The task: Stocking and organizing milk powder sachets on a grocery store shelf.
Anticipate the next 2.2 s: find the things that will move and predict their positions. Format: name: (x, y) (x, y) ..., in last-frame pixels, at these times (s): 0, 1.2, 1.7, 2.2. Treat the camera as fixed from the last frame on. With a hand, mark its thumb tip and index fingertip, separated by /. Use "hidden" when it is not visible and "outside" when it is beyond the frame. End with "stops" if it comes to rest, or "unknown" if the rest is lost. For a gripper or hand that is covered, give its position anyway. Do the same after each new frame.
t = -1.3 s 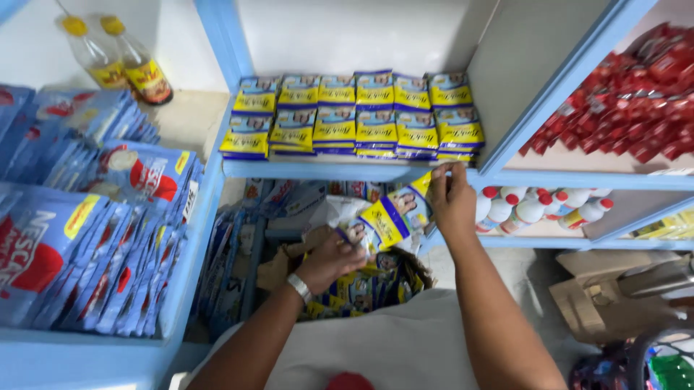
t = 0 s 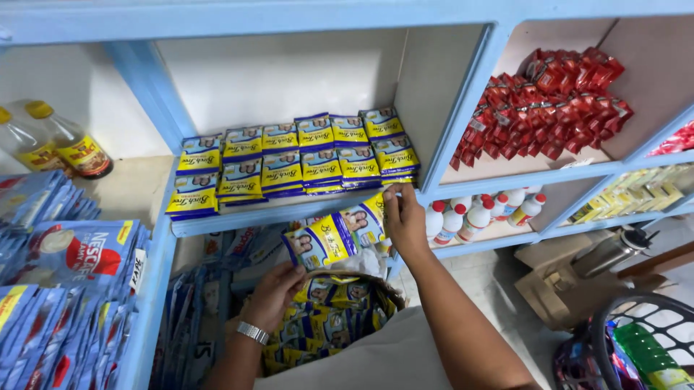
yellow and blue Birch Tree twin sachet strip: (340, 234) (291, 248) (289, 246) (279, 225)
left hand: (300, 270)/(306, 272) (250, 260)/(249, 265) (245, 262)/(247, 264) (231, 228)/(222, 223)
right hand: (387, 196)/(389, 197) (337, 239)/(338, 233) (342, 238)/(343, 231) (338, 241)/(335, 235)

